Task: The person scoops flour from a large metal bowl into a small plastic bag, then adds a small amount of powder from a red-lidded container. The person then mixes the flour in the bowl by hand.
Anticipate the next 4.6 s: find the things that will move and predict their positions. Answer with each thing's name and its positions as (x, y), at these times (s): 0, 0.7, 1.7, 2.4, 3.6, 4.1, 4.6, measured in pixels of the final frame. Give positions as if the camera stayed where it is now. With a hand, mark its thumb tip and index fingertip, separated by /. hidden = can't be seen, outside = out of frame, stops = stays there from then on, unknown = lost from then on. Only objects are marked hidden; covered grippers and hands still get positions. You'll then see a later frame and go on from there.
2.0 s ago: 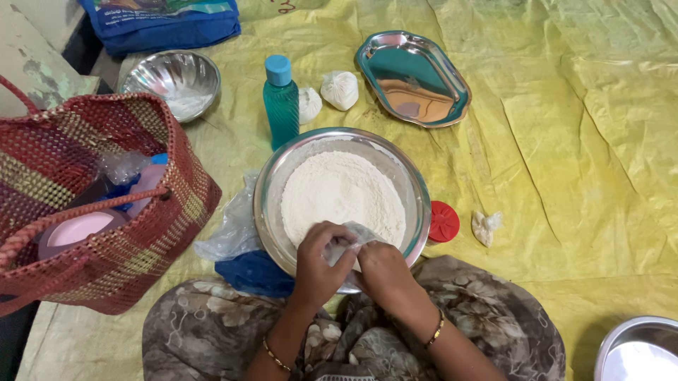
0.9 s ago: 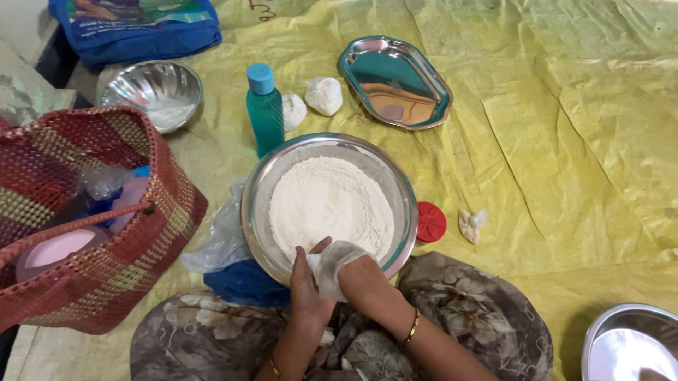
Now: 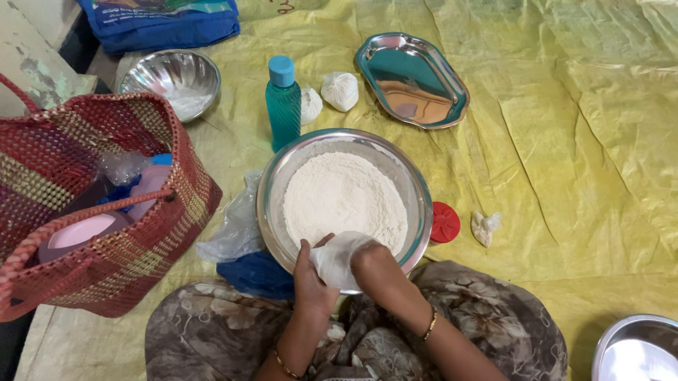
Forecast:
small translucent plastic bag of white powder: (338, 259) (287, 233) (294, 234) (306, 242) (317, 220) (347, 249) (365, 245)
left hand: (302, 243)/(334, 235) (246, 232)/(269, 215) (254, 230)/(275, 214) (283, 235)/(300, 222) (284, 227)/(284, 212) (365, 277)/(350, 227) (339, 249)/(339, 239)
right hand: (356, 265)/(355, 264) (344, 202)/(348, 200) (378, 194)/(368, 182) (322, 240)/(323, 242) (351, 221)/(347, 216) (372, 250)/(368, 241) (398, 236)/(398, 228)

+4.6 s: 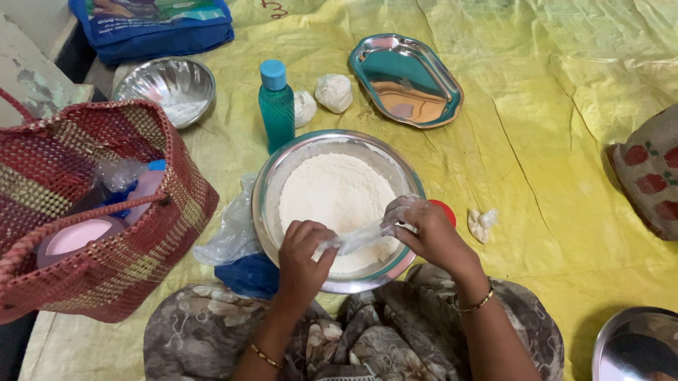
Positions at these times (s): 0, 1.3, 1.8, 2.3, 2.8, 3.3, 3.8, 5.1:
small translucent plastic bag of white powder: (357, 241) (393, 241) (383, 219) (383, 225) (355, 237) (359, 251) (366, 284) (341, 248)
left hand: (332, 247)/(331, 237) (355, 226)/(361, 221) (343, 211)/(360, 183) (342, 228)/(340, 227) (343, 243)/(334, 261) (343, 233)/(357, 234) (351, 261)/(348, 274) (318, 245)/(322, 240)
right hand: (389, 232)/(389, 224) (420, 218)/(411, 221) (406, 206)/(399, 200) (403, 203)/(404, 197) (381, 217)/(381, 211) (378, 260)/(373, 253) (366, 257)/(358, 250) (368, 249)/(362, 235)

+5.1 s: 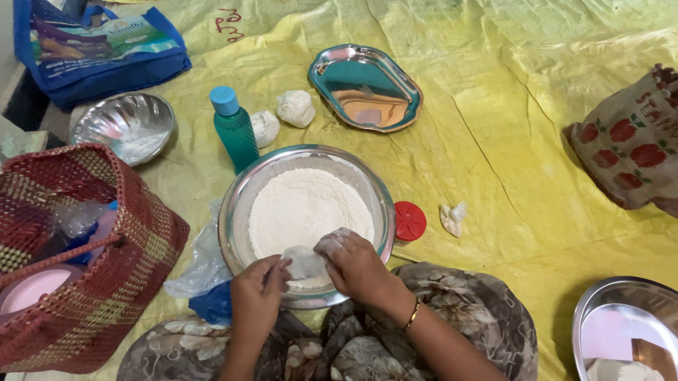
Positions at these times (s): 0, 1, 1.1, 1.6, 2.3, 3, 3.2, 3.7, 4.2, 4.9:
small translucent plastic bag of white powder: (303, 265) (322, 288) (322, 290) (309, 273) (306, 270) (309, 270) (300, 255) (320, 304) (308, 292) (313, 286)
left hand: (282, 265)/(287, 259) (306, 288)/(309, 258) (304, 288)/(310, 257) (282, 291)/(284, 263) (273, 283)/(277, 274) (285, 264)/(298, 264) (293, 263)/(305, 262) (301, 284)/(308, 290) (296, 273)/(299, 268) (300, 259)/(302, 251)
right hand: (329, 262)/(320, 250) (318, 276)/(320, 270) (319, 277)/(318, 269) (322, 255)/(312, 249) (327, 253)/(325, 252) (321, 259)/(327, 258) (321, 277)/(321, 272) (312, 281)/(309, 276) (311, 265)/(307, 259) (310, 267)/(308, 249)

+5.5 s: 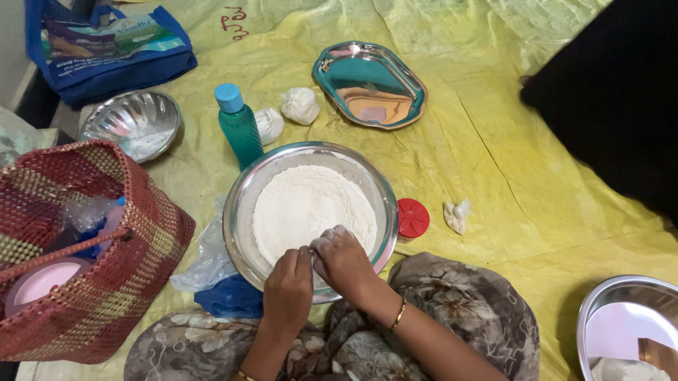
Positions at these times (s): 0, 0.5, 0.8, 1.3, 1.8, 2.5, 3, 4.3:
small translucent plastic bag of white powder: (318, 275) (312, 276) (312, 275) (317, 280) (324, 269) (348, 251) (443, 229) (409, 236)
red round lid: (412, 217) (412, 217) (412, 217) (412, 217) (412, 217) (412, 217) (412, 217) (428, 195)
clear plastic container with sachets: (407, 239) (407, 239) (407, 239) (407, 239) (407, 239) (407, 239) (407, 239) (421, 214)
left hand: (307, 264)/(305, 248) (297, 261)/(303, 256) (298, 258)/(306, 253) (303, 260)/(303, 256) (323, 267)/(323, 268) (335, 256)/(333, 240) (309, 256)/(308, 245) (273, 256)/(269, 245)
right hand: (314, 260)/(314, 248) (309, 255)/(306, 247) (311, 253)/(312, 245) (335, 245)/(326, 237) (340, 232)/(338, 228) (363, 238)/(356, 227) (450, 212)/(453, 206) (417, 207)/(445, 177)

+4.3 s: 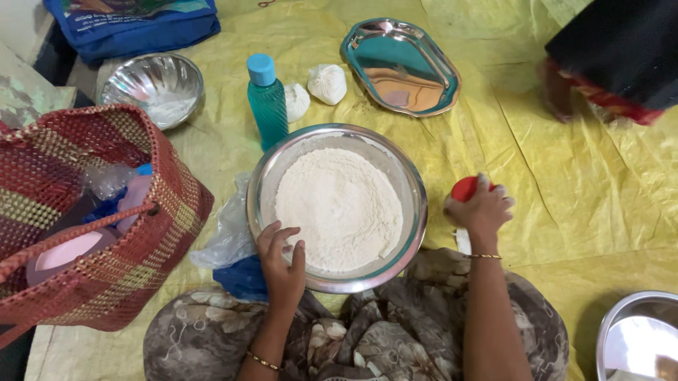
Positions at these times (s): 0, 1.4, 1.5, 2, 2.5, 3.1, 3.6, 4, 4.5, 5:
red round lid: (469, 193) (351, 239) (398, 187) (444, 219) (433, 224) stops
clear plastic container with sachets: (459, 212) (323, 268) (327, 257) (318, 251) (309, 252) (312, 250) (319, 264) (314, 266) (322, 268) (323, 268)
left hand: (301, 243)/(298, 232) (296, 239)/(329, 230) (290, 236)/(325, 228) (279, 236)/(314, 227) (270, 241)/(305, 228) (272, 238)/(306, 224) (286, 247)/(317, 239) (284, 244)/(315, 230) (292, 247)/(322, 235) (294, 248)/(322, 235)
right hand: (447, 203)/(480, 175) (362, 279)/(337, 235) (386, 210)/(388, 171) (447, 197)/(438, 205) (529, 172)/(578, 167) (455, 162)/(464, 142) (318, 284)/(302, 269) (320, 284)/(318, 275) (324, 294)/(327, 284) (333, 292)/(341, 279)

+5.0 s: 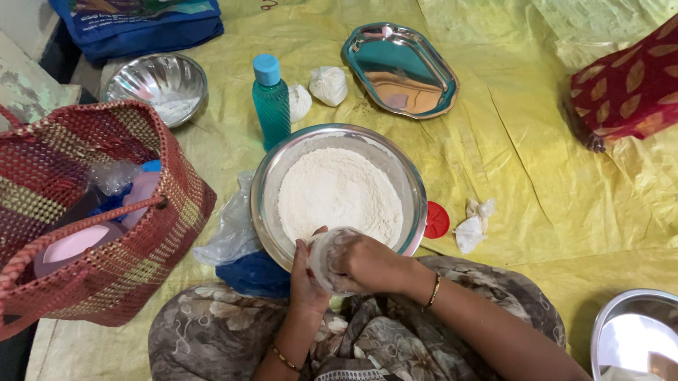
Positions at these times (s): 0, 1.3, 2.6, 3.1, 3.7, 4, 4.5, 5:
clear plastic container with sachets: (328, 261) (324, 254) (280, 234) (295, 238) (309, 250) (304, 249) (299, 246) (297, 245)
left hand: (298, 242)/(325, 230) (295, 243)/(317, 231) (238, 241)/(261, 217) (250, 239)/(272, 219) (275, 241)/(297, 223) (275, 243)/(295, 224) (269, 249)/(285, 228) (266, 247)/(285, 226)
right hand: (338, 285)/(346, 272) (318, 267)/(329, 259) (361, 172)/(358, 174) (358, 185)/(360, 161) (302, 256)/(303, 249) (303, 262)/(314, 249) (298, 261)/(307, 248) (299, 247)/(301, 242)

